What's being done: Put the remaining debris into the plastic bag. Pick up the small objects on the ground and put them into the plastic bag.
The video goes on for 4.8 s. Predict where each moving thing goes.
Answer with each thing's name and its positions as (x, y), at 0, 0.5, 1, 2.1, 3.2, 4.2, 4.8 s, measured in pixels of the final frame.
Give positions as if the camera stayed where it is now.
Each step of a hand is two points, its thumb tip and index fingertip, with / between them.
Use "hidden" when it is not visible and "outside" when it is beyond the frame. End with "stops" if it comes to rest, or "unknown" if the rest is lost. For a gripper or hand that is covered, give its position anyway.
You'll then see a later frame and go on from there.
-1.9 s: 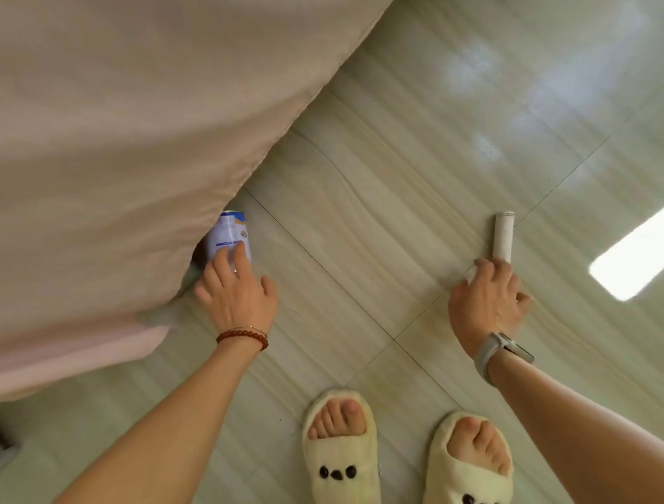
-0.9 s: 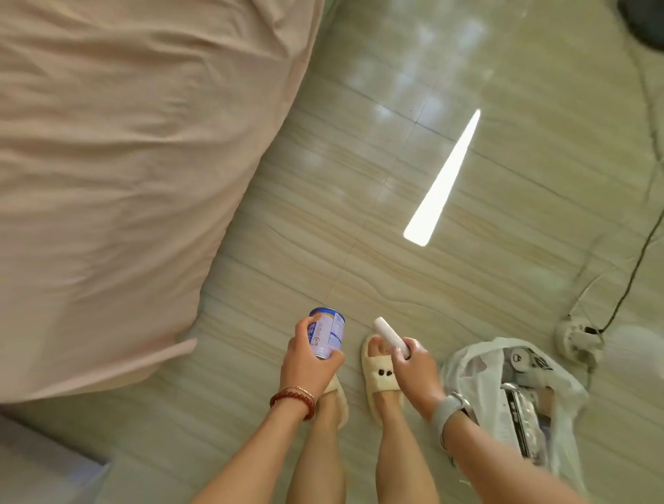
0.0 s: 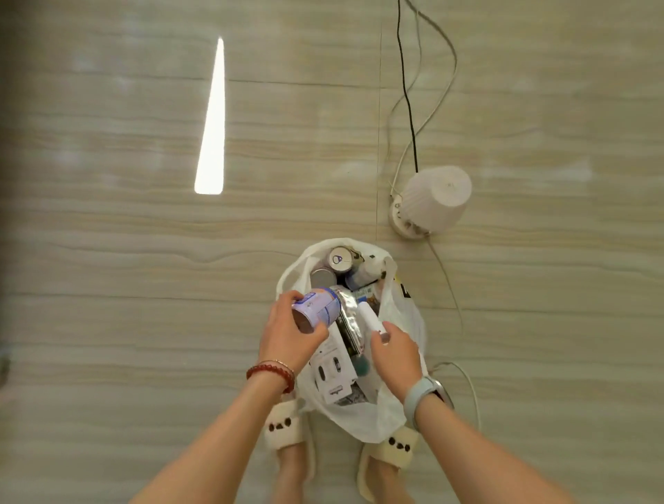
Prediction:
lavender can with blue rim: (316, 309) (360, 294) (385, 305) (421, 347) hidden hidden hidden
white plastic bag of trash: (351, 338) (351, 338) (356, 336) (356, 337) (362, 283) stops
left hand: (323, 323)/(305, 296) (365, 309)/(360, 280) (383, 304)/(374, 276) (302, 283)/(305, 308) (361, 268)/(354, 237) unknown
right hand: (377, 331)/(374, 342) (388, 325)/(404, 312) (433, 307)/(426, 310) (472, 307)/(461, 319) (454, 313)/(444, 295) unknown

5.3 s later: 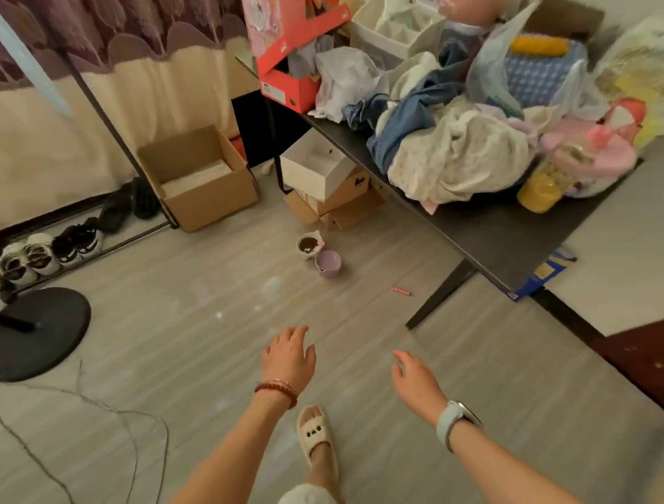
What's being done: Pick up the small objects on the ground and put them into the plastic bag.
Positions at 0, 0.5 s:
left hand: (312, 341)/(306, 323) (317, 274)/(311, 268)
right hand: (395, 365)/(393, 351) (365, 277)/(365, 275)

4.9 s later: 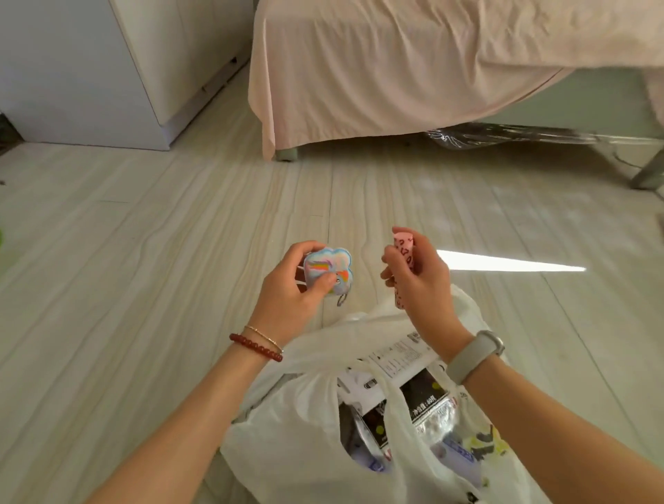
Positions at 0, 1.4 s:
white plastic bag of trash: (384, 410) (343, 392)
pink patterned sachet: (403, 265) (460, 367)
left hand: (337, 274)/(332, 249) (401, 377)/(384, 371)
right hand: (388, 246)/(388, 228) (509, 319)/(506, 335)

